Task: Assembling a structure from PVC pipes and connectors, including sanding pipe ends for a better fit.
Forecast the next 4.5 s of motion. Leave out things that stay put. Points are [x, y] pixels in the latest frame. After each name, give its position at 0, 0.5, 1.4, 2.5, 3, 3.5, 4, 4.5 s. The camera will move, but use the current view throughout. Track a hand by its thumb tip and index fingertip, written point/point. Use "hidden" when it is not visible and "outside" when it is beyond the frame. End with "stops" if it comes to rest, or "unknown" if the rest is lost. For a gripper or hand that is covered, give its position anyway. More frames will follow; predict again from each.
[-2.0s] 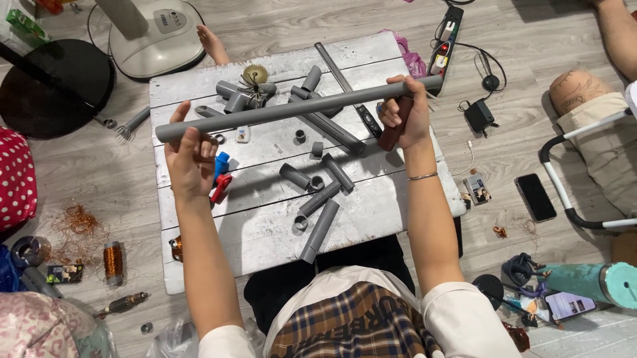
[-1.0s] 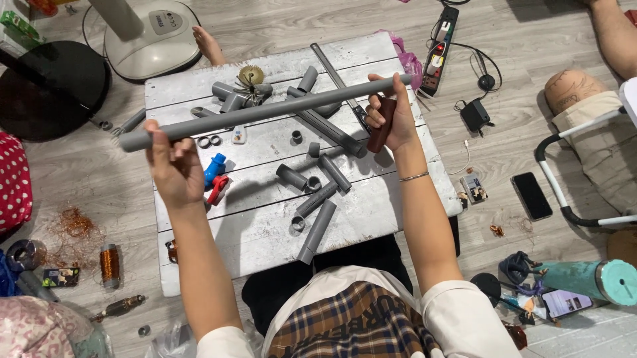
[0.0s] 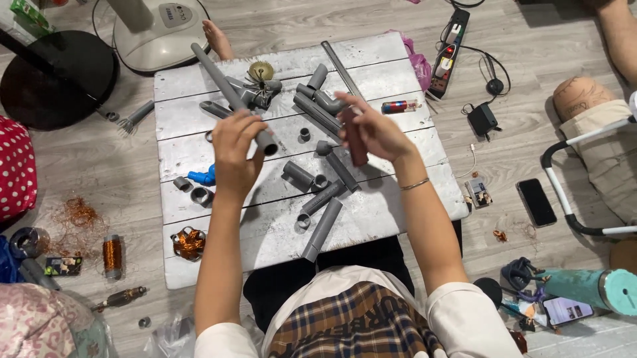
rolled reddish-brown sandpaper: [354, 137] [318, 154] [310, 168] [320, 146] [313, 161] [309, 163] [310, 157] [312, 156]
left hand: [270, 132]/[267, 123] [284, 135]/[274, 143] [284, 138]/[275, 145] [288, 136]/[271, 156] stops
right hand: [358, 120]/[336, 94] [310, 167]/[307, 146] [299, 173]/[297, 159] [307, 153]/[316, 133] [305, 166]/[309, 145] [300, 169]/[307, 149] [307, 161]/[305, 146] [306, 160]/[304, 143]

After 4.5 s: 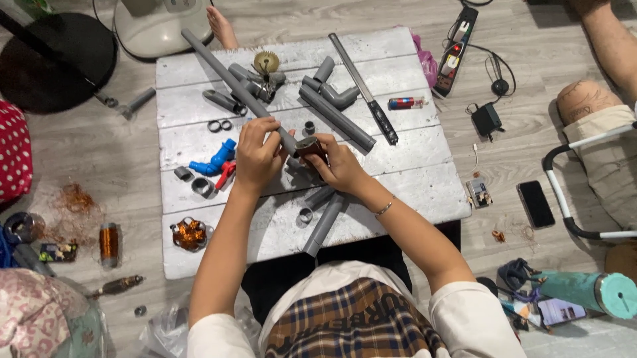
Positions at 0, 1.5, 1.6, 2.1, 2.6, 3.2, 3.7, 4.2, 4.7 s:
long gray PVC pipe: [239, 92] [245, 95] [245, 94] [239, 91] [241, 92] [245, 93] [243, 93] [226, 118] [214, 143]
rolled reddish-brown sandpaper: [315, 151] [305, 176] [310, 173] [309, 160] [317, 158] [318, 156] [328, 152] [321, 150] [329, 138]
left hand: [291, 129]/[275, 149] [292, 134]/[280, 147] [293, 133]/[279, 149] [281, 125]/[263, 151] [285, 127]/[267, 153] [289, 129]/[274, 151] [287, 125]/[271, 144] [281, 125]/[272, 140] [289, 133]/[299, 123]
right hand: [308, 155]/[307, 137] [303, 184]/[298, 165] [310, 181]/[305, 158] [303, 163]/[303, 147] [306, 160]/[311, 143] [310, 160]/[312, 140] [312, 157]/[318, 136] [312, 154]/[314, 134] [320, 142]/[319, 121]

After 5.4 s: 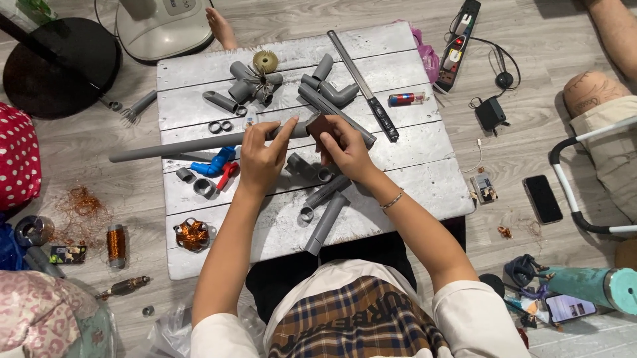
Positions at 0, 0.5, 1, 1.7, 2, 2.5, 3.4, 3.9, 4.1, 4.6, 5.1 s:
long gray PVC pipe: [212, 144] [208, 147] [215, 145] [215, 144] [216, 143] [217, 144] [223, 147] [221, 146] [221, 146] [221, 147] [226, 148]
rolled reddish-brown sandpaper: [324, 133] [320, 136] [338, 123] [327, 145] [325, 140] [323, 138] [330, 138] [333, 145] [332, 142] [330, 145] [329, 118]
left hand: [286, 130]/[296, 118] [281, 127]/[291, 115] [292, 133]/[301, 120] [287, 131]/[295, 119] [292, 135]/[301, 122] [293, 137]/[301, 124] [298, 139]/[311, 130] [298, 138]/[308, 127] [298, 138]/[309, 127] [300, 141]/[311, 130] [302, 146]/[313, 138]
right hand: [325, 135]/[315, 122] [325, 128]/[313, 120] [345, 107]/[333, 105] [331, 149]/[319, 137] [331, 139]/[321, 133] [327, 139]/[319, 133] [333, 141]/[323, 132] [340, 148]/[325, 142] [339, 144]/[321, 141] [332, 156]/[333, 147] [330, 126]/[333, 115]

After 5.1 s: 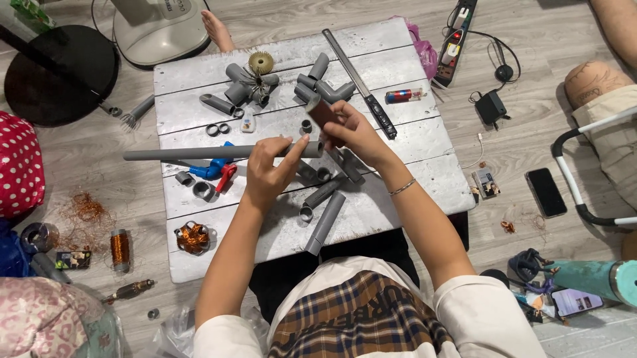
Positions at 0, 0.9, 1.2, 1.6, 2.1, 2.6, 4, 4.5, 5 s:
long gray PVC pipe: [223, 152] [195, 151] [200, 152] [211, 148] [217, 145] [212, 147] [196, 153] [206, 151] [203, 153]
rolled reddish-brown sandpaper: [325, 119] [326, 129] [329, 131] [325, 130] [321, 134] [318, 113] [343, 155] [349, 122] [323, 139]
left hand: [299, 147]/[309, 139] [280, 134]/[295, 122] [283, 136]/[296, 124] [284, 133]/[297, 120] [289, 139]/[300, 126] [281, 138]/[294, 126] [292, 139]/[311, 131] [280, 133]/[296, 123] [278, 133]/[297, 121]
right hand: [327, 126]/[329, 115] [326, 138]/[325, 125] [324, 143]/[325, 127] [315, 137]/[315, 119] [323, 124]/[318, 126] [303, 130]/[307, 134] [319, 135]/[321, 154] [348, 89]/[331, 109] [317, 142]/[312, 122]

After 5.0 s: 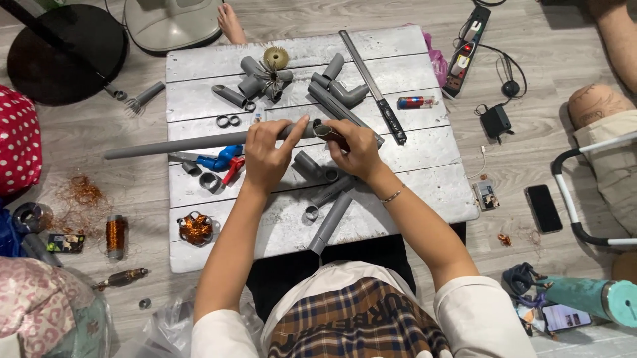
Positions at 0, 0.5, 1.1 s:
long gray PVC pipe: [212, 141] [216, 148] [227, 140]
rolled reddish-brown sandpaper: [333, 136] [339, 135] [350, 126]
left hand: [288, 127]/[309, 117] [301, 132]/[319, 120] [303, 139]/[314, 122]
right hand: [327, 139]/[323, 119] [329, 133]/[329, 117] [323, 134]/[324, 139]

